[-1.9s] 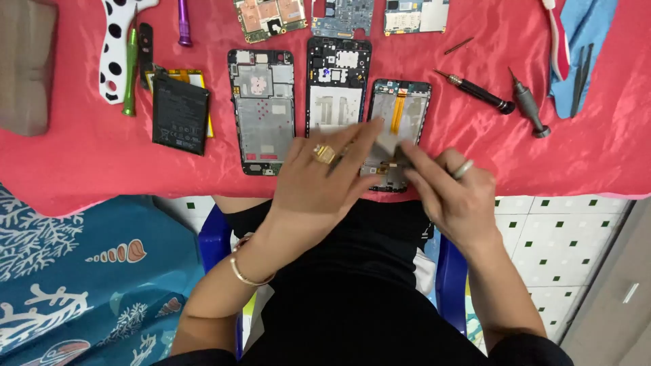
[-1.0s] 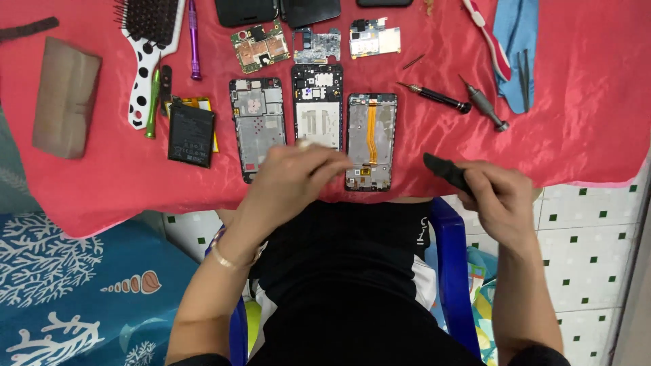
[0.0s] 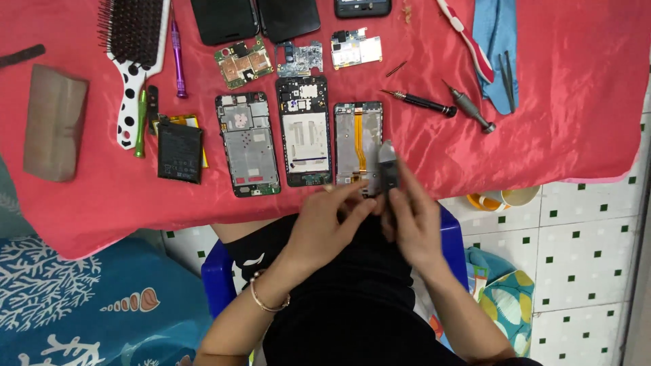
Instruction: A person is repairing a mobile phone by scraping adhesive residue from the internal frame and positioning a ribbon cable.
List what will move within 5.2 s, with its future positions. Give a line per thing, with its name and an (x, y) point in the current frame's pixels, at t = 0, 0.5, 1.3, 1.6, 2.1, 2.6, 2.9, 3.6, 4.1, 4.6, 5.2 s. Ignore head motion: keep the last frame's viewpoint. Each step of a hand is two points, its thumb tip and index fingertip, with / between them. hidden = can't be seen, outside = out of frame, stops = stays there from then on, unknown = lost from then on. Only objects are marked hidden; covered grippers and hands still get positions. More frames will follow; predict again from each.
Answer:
black-handled metal pry blade: (388, 171) (347, 171) (358, 158) (359, 155) (359, 152) (361, 159) (361, 159) (355, 162) (355, 162) (359, 161) (423, 186)
left hand: (374, 208)/(372, 190) (352, 186)/(348, 156) (356, 171)/(352, 141) (356, 169)/(351, 139) (362, 161)/(351, 134) (363, 167)/(354, 143) (366, 166)/(356, 144) (354, 179)/(366, 147) (353, 178)/(363, 143) (362, 177)/(351, 138) (358, 198)/(369, 185)
right hand: (395, 191)/(393, 160) (385, 186)/(390, 164) (372, 157)/(378, 134) (375, 154)/(379, 133) (374, 152)/(376, 133) (376, 158)/(379, 133) (375, 156)/(376, 138) (376, 156)/(378, 138) (377, 154)/(377, 134) (389, 161)/(383, 143) (423, 192)/(421, 164)

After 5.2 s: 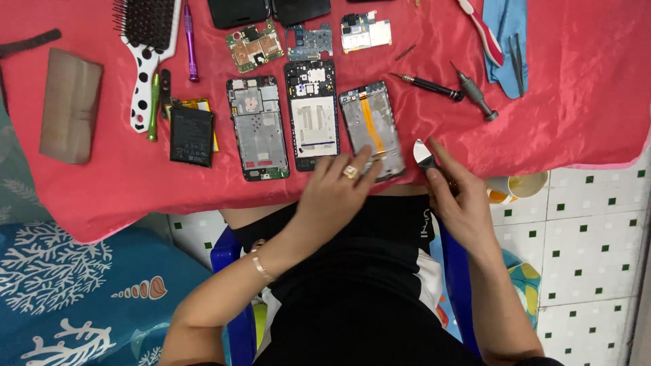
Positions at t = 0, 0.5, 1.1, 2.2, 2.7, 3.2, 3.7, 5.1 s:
phone frame with orange ribbon cable: (372, 131) (402, 144) (409, 149) (402, 146) stops
black-handled metal pry blade: (431, 167) (436, 163) (428, 156) (421, 155) (423, 154) (420, 154) (418, 153) (413, 154)
left hand: (366, 179)/(378, 166) (402, 185)/(399, 116) (398, 172)/(379, 120) (397, 165)/(397, 137) (396, 167)/(399, 138) (395, 166)/(397, 139) (394, 169)/(395, 142) (392, 168)/(391, 141)
right hand: (432, 173)/(429, 144) (418, 162)/(421, 135) (419, 158)/(414, 138) (413, 156)/(408, 135) (414, 154)/(408, 137) (412, 157)/(408, 141) (410, 156)/(405, 141) (404, 158)/(401, 143)

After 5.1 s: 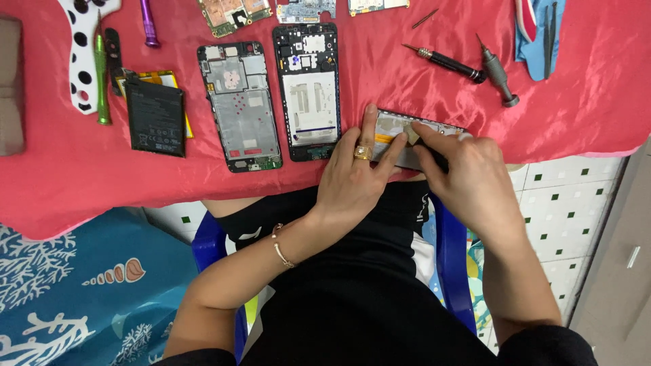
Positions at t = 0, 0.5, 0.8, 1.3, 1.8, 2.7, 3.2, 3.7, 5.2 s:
right hand: (419, 155)/(415, 135) (428, 155)/(422, 133) (417, 153)/(413, 132) (417, 150)/(412, 130) (415, 149)/(409, 129) (414, 148)/(409, 129) (406, 148)/(400, 125) (422, 152)/(417, 129) (413, 151)/(412, 125)

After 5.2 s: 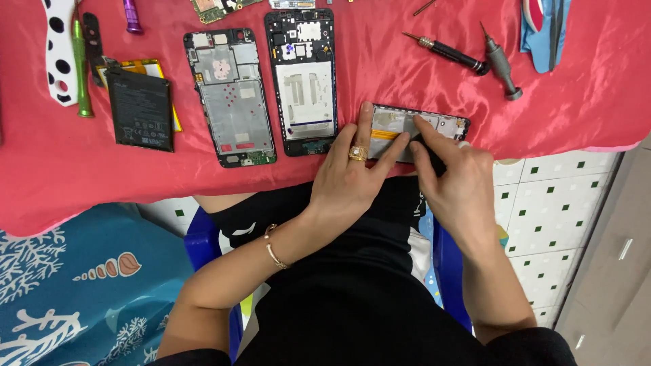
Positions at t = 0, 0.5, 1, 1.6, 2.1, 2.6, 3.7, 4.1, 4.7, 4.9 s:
black-handled metal pry blade: (427, 148) (422, 147) (427, 145) (427, 145) (421, 145) (418, 145) (432, 151) (423, 150) (405, 149) (401, 151)
left hand: (387, 155)/(405, 132) (391, 154)/(401, 128) (394, 157)/(396, 129) (400, 155)/(400, 128) (397, 154)/(395, 129) (397, 154)/(393, 130) (393, 161)/(389, 127) (392, 160)/(385, 124) (386, 159)/(377, 121) (385, 162)/(377, 120)
right hand: (413, 148)/(412, 120) (412, 146)/(410, 119) (416, 146)/(418, 122) (427, 144)/(428, 121) (418, 142)/(419, 120) (418, 146)/(417, 122) (429, 155)/(429, 131) (414, 151)/(418, 126) (401, 154)/(405, 128) (396, 156)/(401, 128)

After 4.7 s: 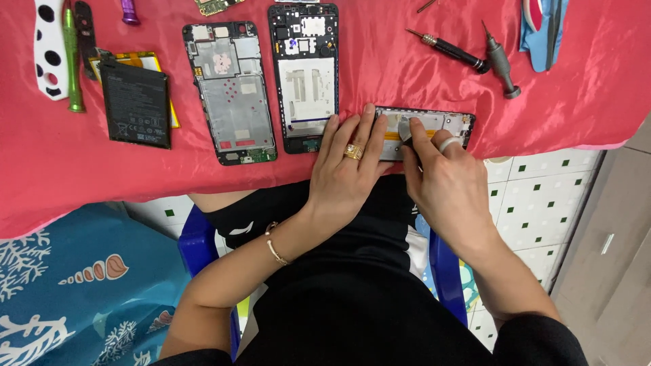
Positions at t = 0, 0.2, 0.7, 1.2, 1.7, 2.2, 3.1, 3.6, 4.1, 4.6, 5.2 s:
black-handled metal pry blade: (411, 145) (406, 147) (402, 145) (398, 141) (394, 139) (388, 136) (445, 174) (468, 176) (461, 160) (435, 141) (421, 134)
left hand: (390, 155)/(384, 116) (389, 158)/(383, 116) (386, 159)/(380, 112) (383, 151)/(390, 134) (387, 152)/(392, 135) (379, 150)/(389, 134) (409, 177)/(403, 139) (419, 134)/(420, 136) outside (393, 163)/(389, 137) (369, 158)/(397, 140)
right hand: (406, 150)/(410, 124) (402, 151)/(407, 124) (399, 150)/(402, 125) (398, 149)/(402, 125) (399, 151)/(398, 122) (394, 153)/(393, 120) (427, 174)/(435, 144) (455, 176)/(469, 148) (457, 164)/(457, 137) (433, 144)/(435, 142) (417, 132)/(423, 137)

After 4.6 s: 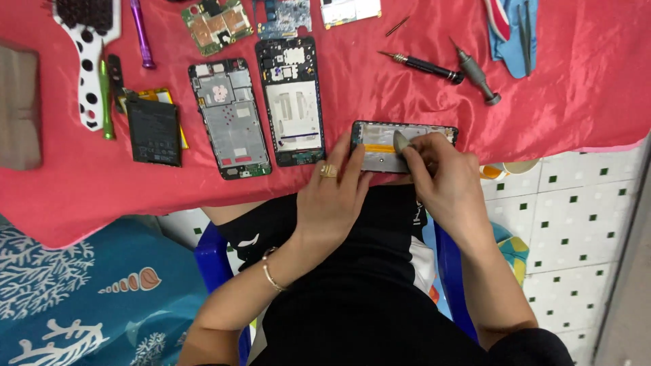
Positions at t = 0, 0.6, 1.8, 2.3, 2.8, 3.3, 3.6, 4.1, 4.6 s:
black-handled metal pry blade: (406, 148) (394, 142) (381, 142) (375, 144) (416, 146) (422, 149) (412, 148) (394, 149) (389, 149)
left hand: (367, 171)/(360, 146) (342, 166)/(364, 148) (341, 168)/(364, 150) (342, 167)/(362, 153) (358, 168)/(361, 149) (371, 173)/(378, 151) (371, 172)/(377, 149) (365, 171)/(372, 150) (352, 168)/(371, 147)
right hand: (403, 151)/(408, 149) (389, 141)/(398, 145) (379, 143)/(390, 154) (372, 145)/(383, 160) (412, 152)/(411, 143) (420, 152)/(414, 134) (405, 149)/(402, 129) (387, 150)/(382, 133) (383, 151)/(378, 134)

